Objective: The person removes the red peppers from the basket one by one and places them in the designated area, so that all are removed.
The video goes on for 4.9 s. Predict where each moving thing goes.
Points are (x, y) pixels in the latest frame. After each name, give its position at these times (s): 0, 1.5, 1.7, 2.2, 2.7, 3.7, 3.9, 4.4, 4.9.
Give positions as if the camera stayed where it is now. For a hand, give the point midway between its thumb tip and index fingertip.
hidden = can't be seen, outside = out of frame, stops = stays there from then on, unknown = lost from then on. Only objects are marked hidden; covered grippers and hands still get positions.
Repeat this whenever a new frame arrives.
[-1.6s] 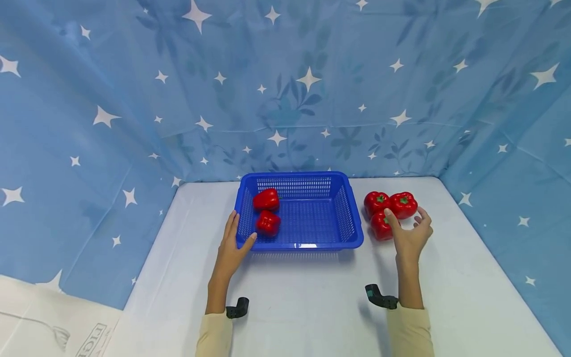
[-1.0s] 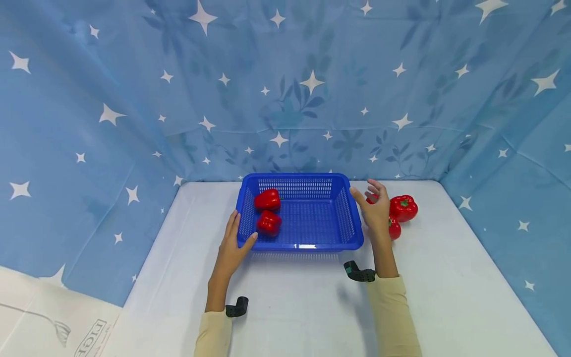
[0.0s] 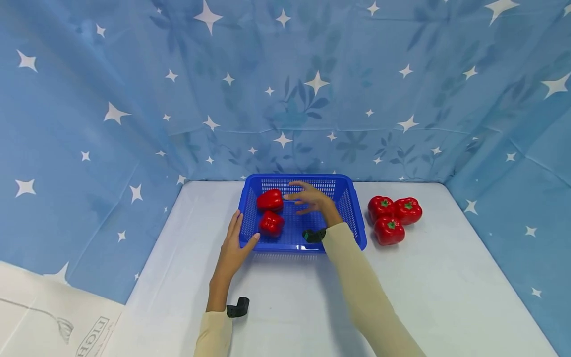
red bell pepper: (270, 200) (269, 201) (270, 201) (274, 194) (287, 188) (325, 187) (331, 187) (345, 192) (382, 194)
right hand: (291, 191) (274, 199) (276, 198) (281, 190) (293, 183) (328, 180) (337, 183) (348, 189) (390, 191)

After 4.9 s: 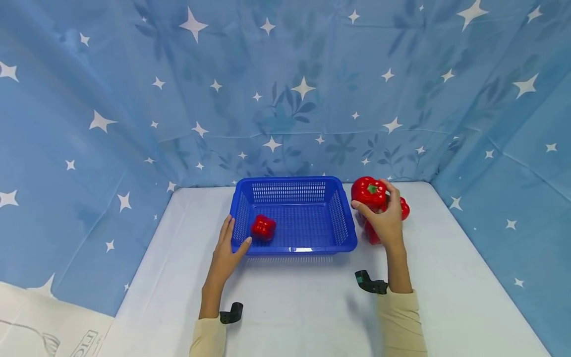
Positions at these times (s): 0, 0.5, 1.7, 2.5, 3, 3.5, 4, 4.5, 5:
red bell pepper: (368, 193) (424, 217) (407, 228) stops
right hand: (376, 190) (431, 213) (415, 227) (415, 225) (418, 227) (435, 220) (400, 186) (328, 183) (286, 195)

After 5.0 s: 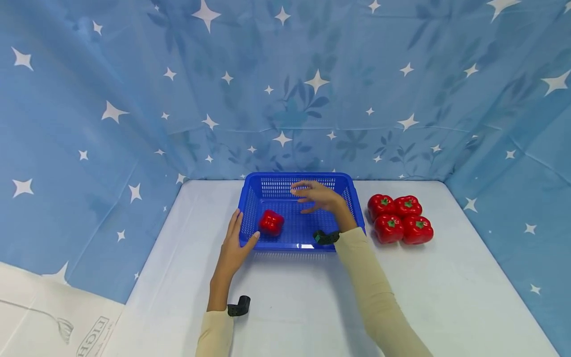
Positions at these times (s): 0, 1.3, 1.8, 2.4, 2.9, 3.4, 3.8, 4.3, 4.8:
red bell pepper: (272, 222) (272, 222) (271, 223) (276, 212) (282, 206) (288, 200) (295, 193) (306, 192) (320, 193)
right hand: (296, 191) (269, 213) (270, 213) (278, 203) (285, 200) (290, 195) (297, 187) (309, 183) (326, 187)

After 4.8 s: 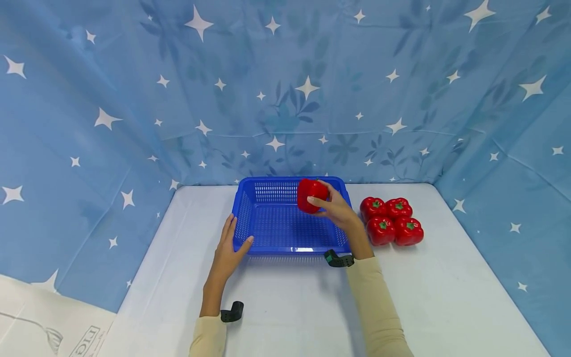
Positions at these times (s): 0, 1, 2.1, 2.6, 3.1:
red bell pepper: (312, 195) (358, 215) (397, 254) (390, 254) (388, 254)
right hand: (318, 189) (365, 214) (402, 255) (396, 255) (396, 257)

